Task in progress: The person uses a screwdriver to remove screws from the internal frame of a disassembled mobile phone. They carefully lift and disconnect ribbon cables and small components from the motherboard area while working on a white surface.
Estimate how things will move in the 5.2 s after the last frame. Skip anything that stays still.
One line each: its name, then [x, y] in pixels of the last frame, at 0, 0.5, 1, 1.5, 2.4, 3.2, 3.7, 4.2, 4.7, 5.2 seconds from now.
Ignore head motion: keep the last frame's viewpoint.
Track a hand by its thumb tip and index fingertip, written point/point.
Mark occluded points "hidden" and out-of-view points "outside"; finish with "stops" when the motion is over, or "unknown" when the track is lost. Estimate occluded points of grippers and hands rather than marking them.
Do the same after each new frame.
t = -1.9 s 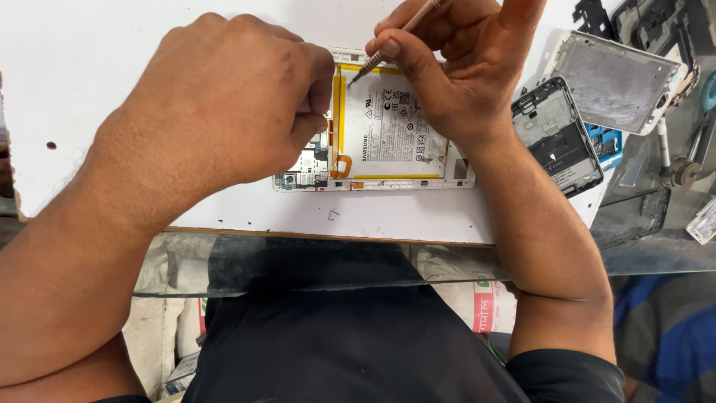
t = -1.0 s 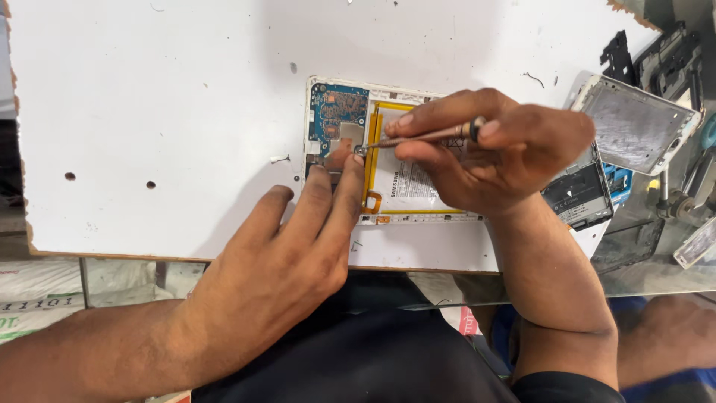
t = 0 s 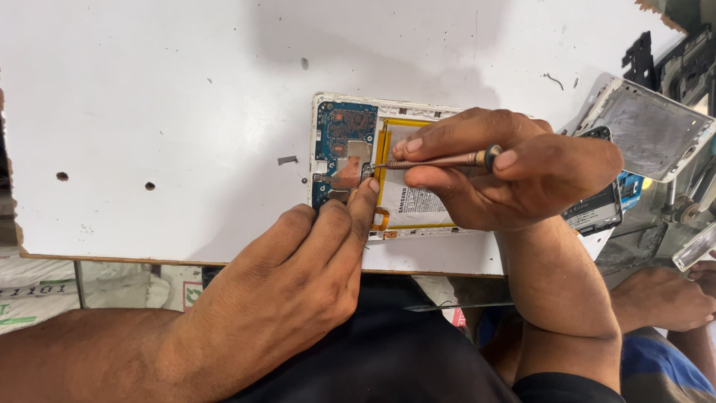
copper precision screwdriver: [441, 161] [426, 169] [411, 188] [411, 199] [385, 221] [396, 220] [384, 209] [404, 206] [395, 206] [406, 208]
left hand: [321, 238]/[347, 195] [330, 238]/[338, 194] [324, 239]/[323, 210] [322, 209]/[337, 187] [377, 202]/[353, 193] [366, 194]/[355, 185] [366, 192]/[349, 180] [357, 183]/[355, 171] [336, 164]/[346, 164] [337, 163]/[350, 163]
right hand: [418, 179]/[489, 142] [400, 184]/[465, 157] [400, 205]/[451, 202] [370, 200]/[431, 208] [378, 229]/[410, 247] [361, 228]/[423, 237] [362, 211]/[421, 216] [362, 195]/[418, 220] [360, 208]/[405, 227] [371, 219]/[440, 231]

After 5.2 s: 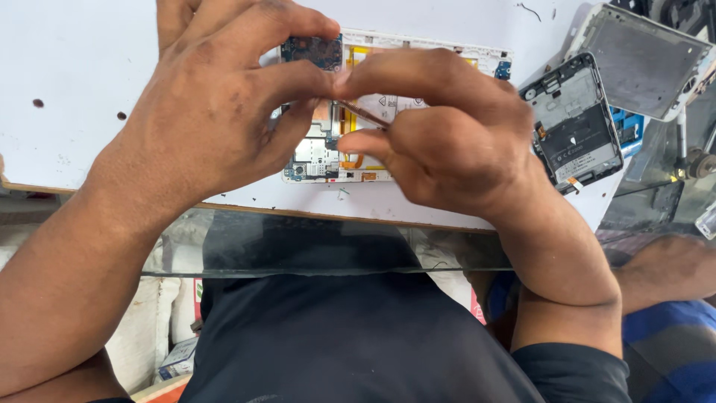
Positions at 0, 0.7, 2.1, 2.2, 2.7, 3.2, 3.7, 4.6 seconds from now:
copper precision screwdriver: [366, 115] [401, 99] [417, 58] [416, 60] [411, 91] [404, 111] [397, 120] [380, 99]
left hand: [307, 95]/[319, 93] [321, 114]/[325, 102] [327, 119]/[332, 113] [330, 117]/[332, 113] [330, 111]/[330, 107] [334, 114]/[323, 112] [328, 109]/[328, 115] [314, 101]/[326, 102]
right hand: [334, 135]/[399, 134] [374, 114]/[441, 104] [388, 65]/[494, 9] [384, 67]/[487, 6] [376, 112]/[462, 90] [365, 112]/[452, 131] [358, 118]/[448, 144] [379, 94]/[414, 122]

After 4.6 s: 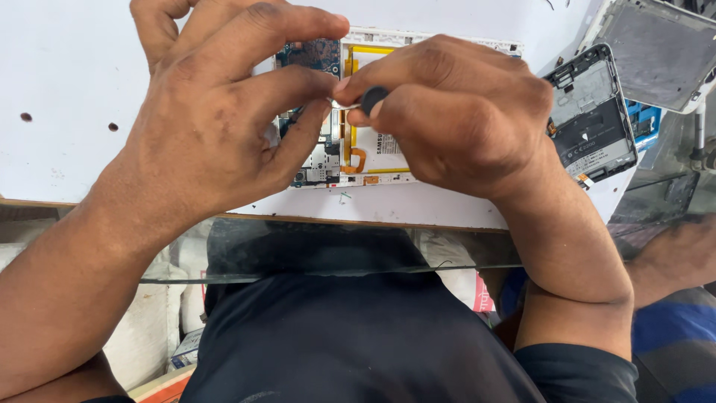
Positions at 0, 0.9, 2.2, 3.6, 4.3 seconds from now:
copper precision screwdriver: [365, 103] [339, 116] [356, 118] [366, 104] [347, 112]
left hand: [303, 106]/[315, 107] [319, 115]/[313, 108] [298, 112]/[313, 96] [280, 89]/[292, 90] [270, 92]/[277, 87]
right hand: [366, 98]/[399, 125] [338, 120]/[355, 127] [359, 132]/[376, 131] [321, 123]/[379, 99] [323, 114]/[372, 100]

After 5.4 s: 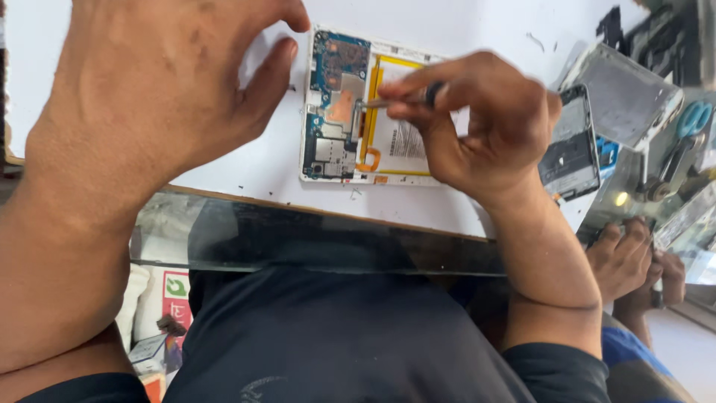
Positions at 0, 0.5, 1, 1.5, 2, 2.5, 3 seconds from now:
copper precision screwdriver: [403, 100] [432, 90] [466, 78] [408, 54] [384, 72] [427, 83] [416, 85]
left hand: [268, 70]/[263, 58] [188, 80]/[172, 36] [217, 14]/outside [247, 15]/[243, 1] [287, 75]/[288, 71] [296, 93]/[288, 88] [300, 93]/[293, 85]
right hand: [394, 102]/[445, 94] [305, 102]/[290, 78] [445, 77]/[565, 21] [446, 17]/outside [360, 84]/[415, 61] [399, 70]/[498, 56] [385, 76]/[477, 61]

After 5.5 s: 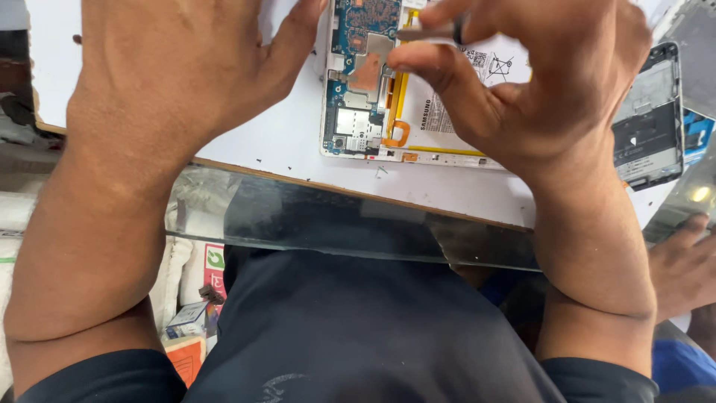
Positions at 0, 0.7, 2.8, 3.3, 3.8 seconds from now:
copper precision screwdriver: [432, 34] [420, 16] [577, 151] [477, 154] [443, 156]
opened white tablet with battery: [431, 84] [431, 84] [417, 90] [417, 76] [419, 74]
left hand: [280, 13]/outside [283, 24]/outside [319, 121]/outside [333, 105]/outside [335, 97]/outside
right hand: [440, 69]/[486, 26] [421, 40]/[472, 8] [527, 144]/[672, 89] [451, 141]/[547, 140] [419, 147]/[494, 141]

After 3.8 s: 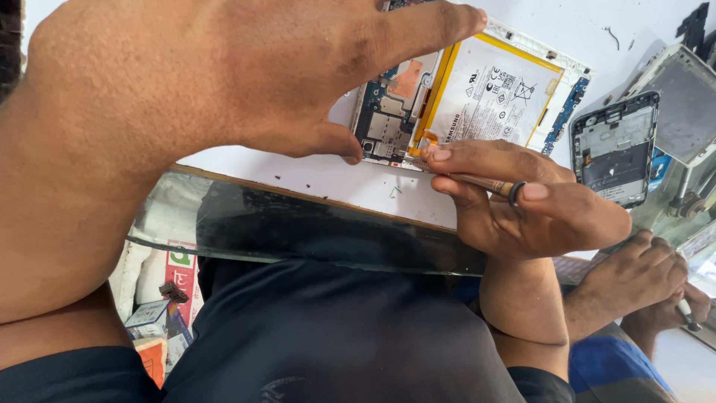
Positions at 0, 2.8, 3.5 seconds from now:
copper precision screwdriver: [475, 181] [454, 207] [494, 185]
opened white tablet with battery: [464, 95] [482, 134] [482, 134]
right hand: [445, 167]/[539, 175] [415, 194]/[509, 207] [489, 179]/[576, 196]

